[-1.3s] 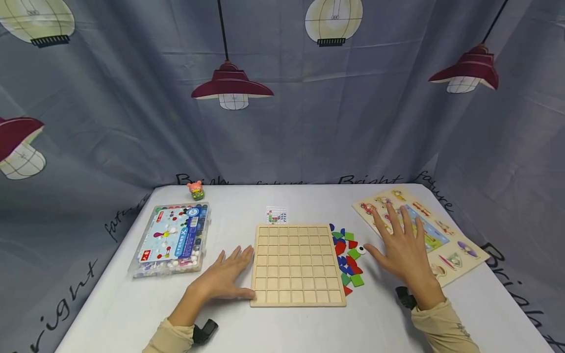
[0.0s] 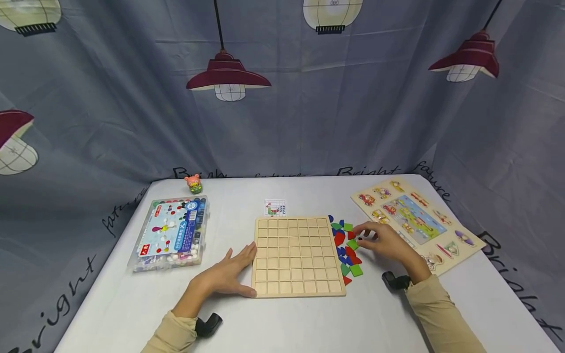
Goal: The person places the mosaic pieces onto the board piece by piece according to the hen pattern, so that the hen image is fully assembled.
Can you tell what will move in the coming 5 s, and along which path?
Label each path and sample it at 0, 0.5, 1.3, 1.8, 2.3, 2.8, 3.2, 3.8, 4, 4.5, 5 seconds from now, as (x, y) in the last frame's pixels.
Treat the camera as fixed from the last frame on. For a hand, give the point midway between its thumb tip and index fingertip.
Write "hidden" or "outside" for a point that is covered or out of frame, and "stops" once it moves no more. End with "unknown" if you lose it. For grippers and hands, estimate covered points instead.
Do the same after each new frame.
red quarter-circle mosaic piece: (350, 252) (350, 251) (352, 249) (352, 249) (351, 249) (339, 240) (312, 234) (278, 232) (274, 232) stops
right hand: (362, 240) (353, 254) (357, 253) (356, 252) (357, 252) (343, 244) (316, 238) (282, 234) (278, 233) stops

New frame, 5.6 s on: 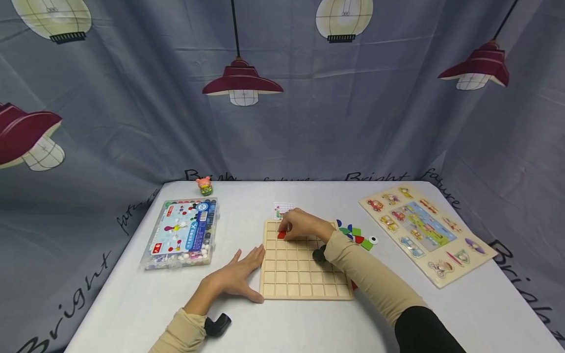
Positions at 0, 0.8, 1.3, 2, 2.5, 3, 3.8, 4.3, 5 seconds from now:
white eye mosaic piece: (373, 239) (373, 239) (373, 239) (373, 239) (375, 240) (373, 238) (373, 238) (373, 237) (353, 236)
right hand: (286, 238) (308, 237) (339, 236) (373, 238) (379, 243) (378, 241) (378, 241) (377, 240) (359, 238)

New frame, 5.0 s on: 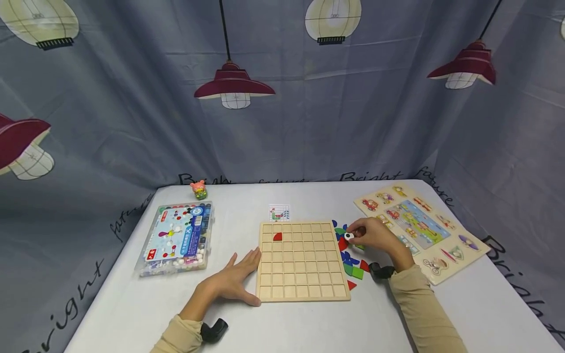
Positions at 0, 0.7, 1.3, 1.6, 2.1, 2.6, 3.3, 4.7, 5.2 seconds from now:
white eye mosaic piece: (349, 236) (318, 235) (296, 241) (286, 242) (277, 245) stops
right hand: (355, 238) (324, 238) (301, 243) (291, 246) (282, 248) (282, 249) (281, 248) (331, 249) (343, 265)

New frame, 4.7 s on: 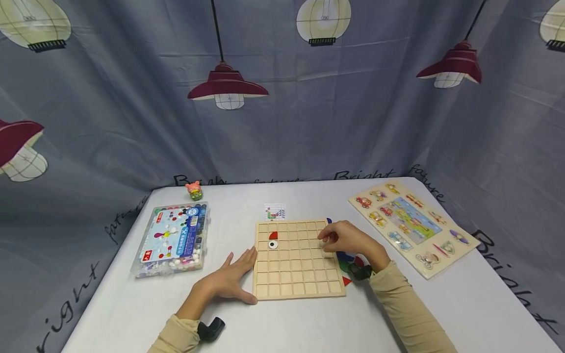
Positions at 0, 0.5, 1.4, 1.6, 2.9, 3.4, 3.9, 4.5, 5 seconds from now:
red triangle mosaic piece: (346, 281) (346, 281) (346, 282) (346, 281) (342, 267) (343, 267) (345, 267) (341, 260) (304, 248)
right hand: (326, 246) (338, 261) (351, 283) (351, 284) (347, 271) (349, 270) (349, 272) (346, 264) (309, 252)

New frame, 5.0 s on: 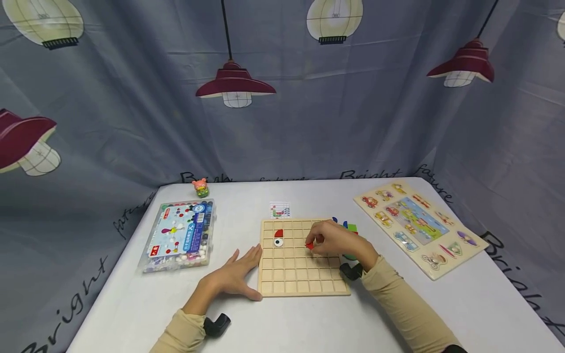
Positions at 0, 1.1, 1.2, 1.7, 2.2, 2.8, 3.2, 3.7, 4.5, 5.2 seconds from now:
red triangle mosaic piece: (310, 246) (273, 241) stops
right hand: (315, 250) (278, 245) (276, 246) (274, 247) (275, 248) (279, 245) (304, 237) (328, 239) (361, 241) (367, 244)

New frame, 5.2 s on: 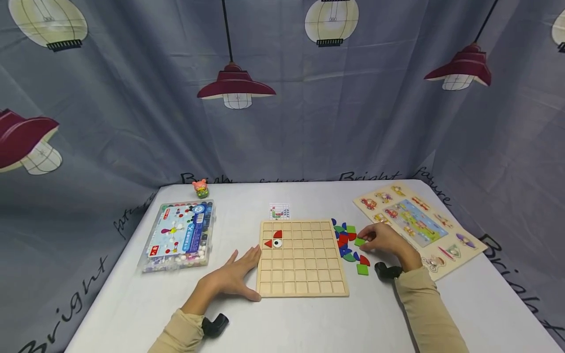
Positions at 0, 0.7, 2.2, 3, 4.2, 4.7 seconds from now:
green square mosaic piece: (359, 242) (360, 242) (292, 246) (277, 254) stops
right hand: (365, 245) (367, 245) (297, 249) (282, 256) (283, 257) (301, 252)

